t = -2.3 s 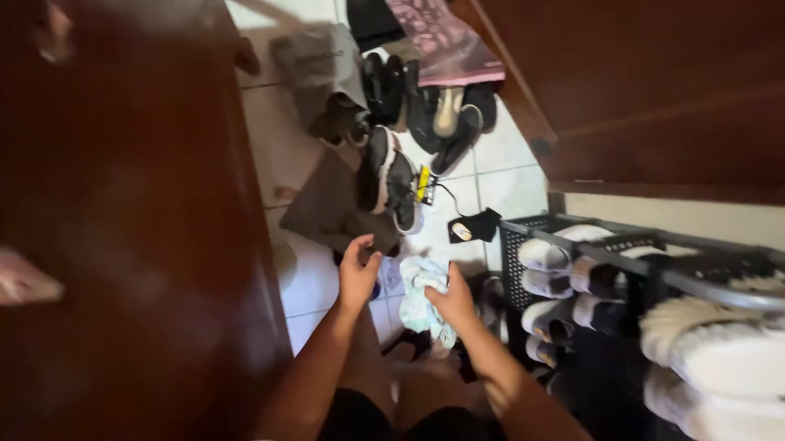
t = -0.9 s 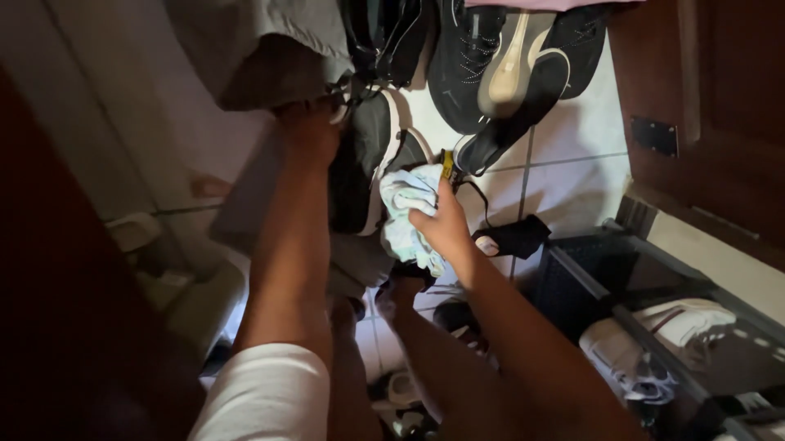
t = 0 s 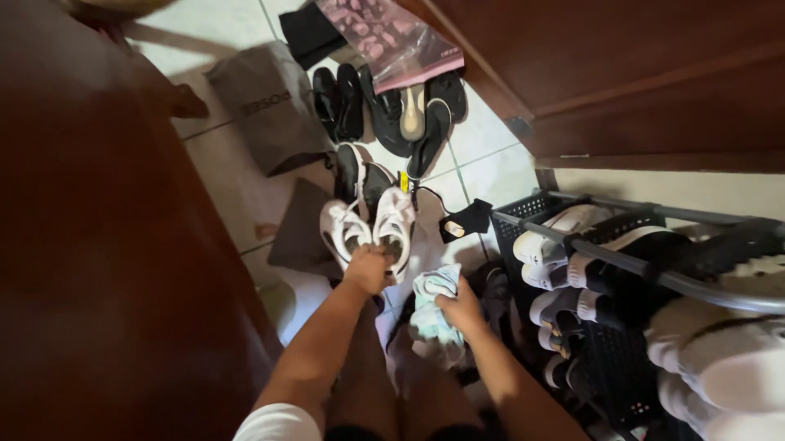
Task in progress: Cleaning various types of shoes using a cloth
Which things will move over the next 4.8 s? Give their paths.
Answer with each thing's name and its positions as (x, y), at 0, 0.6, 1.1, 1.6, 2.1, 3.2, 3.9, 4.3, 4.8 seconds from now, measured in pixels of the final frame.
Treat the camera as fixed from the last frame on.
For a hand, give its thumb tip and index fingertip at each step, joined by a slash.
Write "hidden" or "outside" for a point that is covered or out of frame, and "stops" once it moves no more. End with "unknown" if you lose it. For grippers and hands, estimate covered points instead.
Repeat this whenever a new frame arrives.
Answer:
light blue cleaning cloth: (433, 306) (463, 339) (487, 437) outside outside outside outside hidden outside
white sneaker with black stripe: (394, 227) (404, 265) (400, 378) outside outside outside outside outside outside
white sneaker with black stripe: (345, 230) (358, 190) stops
left hand: (394, 283)/(391, 262) (410, 320)/(407, 292) outside unknown
right hand: (437, 296)/(441, 274) (472, 329)/(484, 300) (477, 383)/(488, 331) outside outside outside outside unknown

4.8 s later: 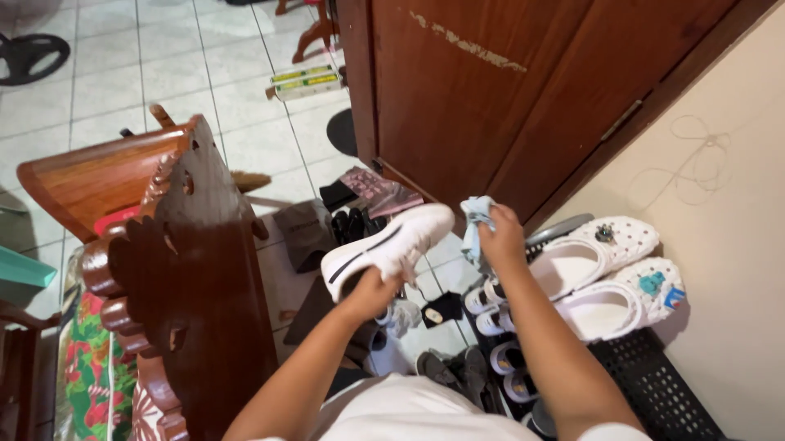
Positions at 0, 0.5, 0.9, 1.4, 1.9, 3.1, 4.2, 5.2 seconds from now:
light blue cleaning cloth: (476, 227) (381, 273) (378, 240) (450, 213) (413, 289) (442, 433) (559, 431) (508, 341)
white sneaker with black stripe: (386, 249) (393, 240) (400, 239) (387, 238) (391, 181) (444, 307) hidden hidden
left hand: (403, 275)/(409, 268) (401, 288)/(414, 271) (406, 266)/(402, 245) (404, 275)/(408, 250) (374, 212)/(389, 198) (444, 318)/(464, 334) (528, 410)/(524, 396) (509, 297)/(518, 276)
right hand: (478, 223)/(483, 206) (387, 298)/(364, 297) (393, 262)/(373, 243) (459, 227)/(452, 201) (427, 296)/(426, 270) (436, 376)/(444, 382) (585, 381)/(611, 383) (512, 314)/(527, 307)

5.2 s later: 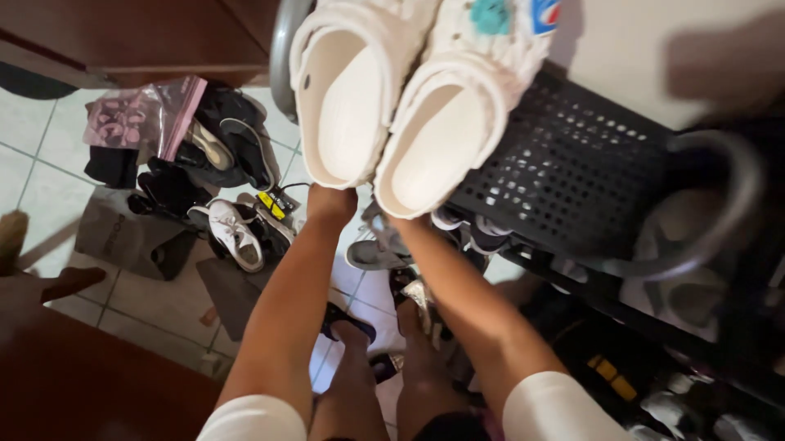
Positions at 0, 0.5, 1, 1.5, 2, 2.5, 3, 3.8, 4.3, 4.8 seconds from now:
light blue cleaning cloth: (386, 233) (374, 247) (363, 261) (353, 273) (322, 302) (295, 298) (274, 318) (174, 409) outside outside
white sneaker with black stripe: (233, 234) (233, 234) (233, 234) (233, 234) (233, 234) (264, 236) (227, 253) (126, 199) (99, 230) (113, 271)
left hand: (347, 184)/(336, 149) (347, 162)/(331, 134) (344, 167)/(338, 147) (332, 277)/(304, 259) (274, 305)/(253, 301) (266, 307)/(260, 307) (219, 288)/(220, 281) (54, 317)/(48, 306) outside outside/(0, 384)
right hand: (367, 199)/(378, 173) (366, 183)/(378, 156) (375, 181)/(387, 157) (355, 259)/(374, 245) (292, 287)/(303, 266) (279, 288)/(270, 263) (252, 295)/(257, 285) (153, 422)/(148, 381) outside outside

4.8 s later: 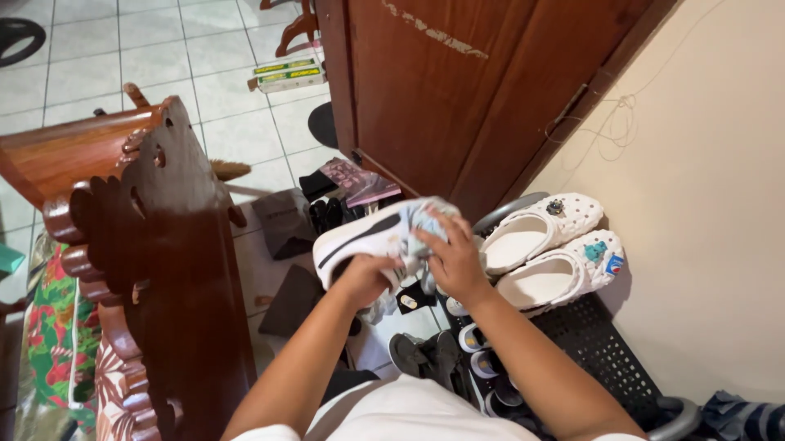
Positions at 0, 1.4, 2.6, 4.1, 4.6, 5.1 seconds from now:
light blue cleaning cloth: (429, 235) (391, 292) (429, 207) (434, 231) (432, 348) (471, 412)
white sneaker with black stripe: (372, 243) (381, 156) (343, 169) (382, 203) (392, 295) (451, 348)
left hand: (398, 261)/(407, 245) (325, 176)/(380, 151) (358, 184)/(405, 185) (348, 188)/(365, 180) (404, 336)/(402, 315) (437, 381)/(434, 370)
right hand: (432, 250)/(418, 227) (408, 292)/(400, 274) (413, 238)/(405, 206) (430, 255)/(428, 234) (438, 333)/(433, 320) (480, 402)/(488, 396)

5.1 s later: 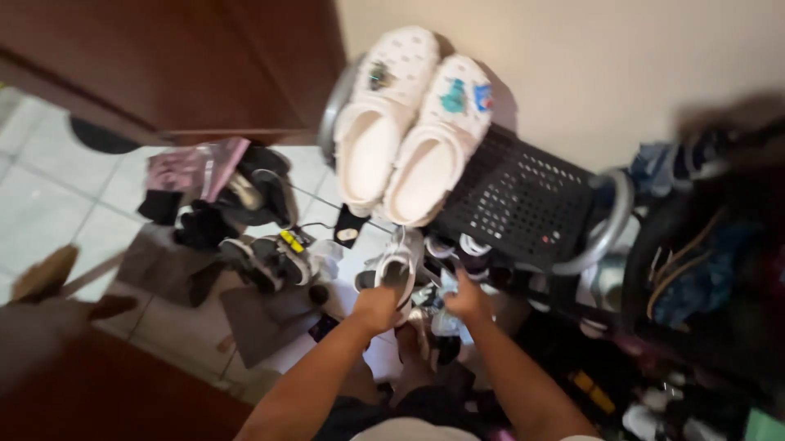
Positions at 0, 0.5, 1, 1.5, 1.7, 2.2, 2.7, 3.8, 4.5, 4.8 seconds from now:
light blue cleaning cloth: (446, 306) (460, 277) (453, 261) (462, 256) (453, 259) (465, 259) (452, 349) (415, 337) (422, 326) (433, 334)
left hand: (399, 316)/(392, 307) (433, 237)/(434, 229) (442, 217)/(446, 212) (446, 212)/(447, 208) (447, 212)/(449, 205) (441, 227)/(444, 209) (399, 289)/(404, 269) (380, 296)/(379, 279) (385, 320)/(381, 308) (375, 333)/(369, 324)
right hand: (447, 295)/(453, 280) (464, 256)/(479, 248) (462, 239)/(475, 228) (467, 234)/(482, 219) (463, 240)/(476, 227) (465, 260)/(490, 243) (453, 334)/(468, 323) (414, 326)/(428, 309) (406, 321)/(411, 311) (406, 338)/(410, 327)

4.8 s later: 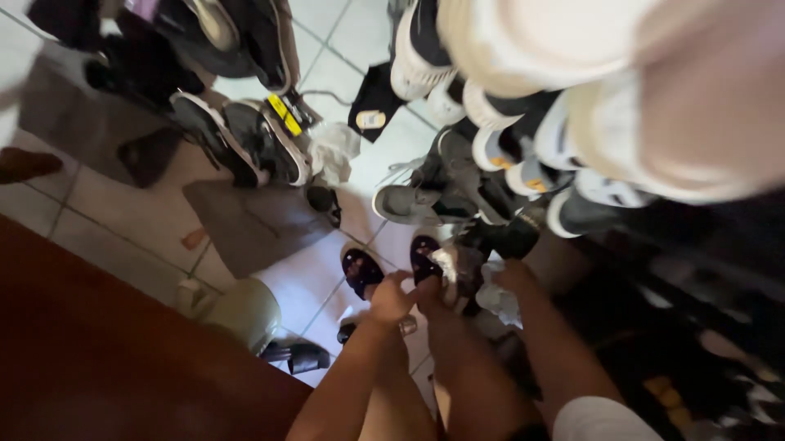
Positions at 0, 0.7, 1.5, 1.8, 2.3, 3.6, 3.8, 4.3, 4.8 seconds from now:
light blue cleaning cloth: (497, 294) outside hidden hidden hidden hidden hidden hidden hidden
black flat shoe with gold toe: (451, 272) (246, 321) outside outside outside (107, 421) outside outside outside
left hand: (422, 289)/(411, 274) outside/(263, 432) unknown
right hand: (459, 294)/(461, 278) outside unknown

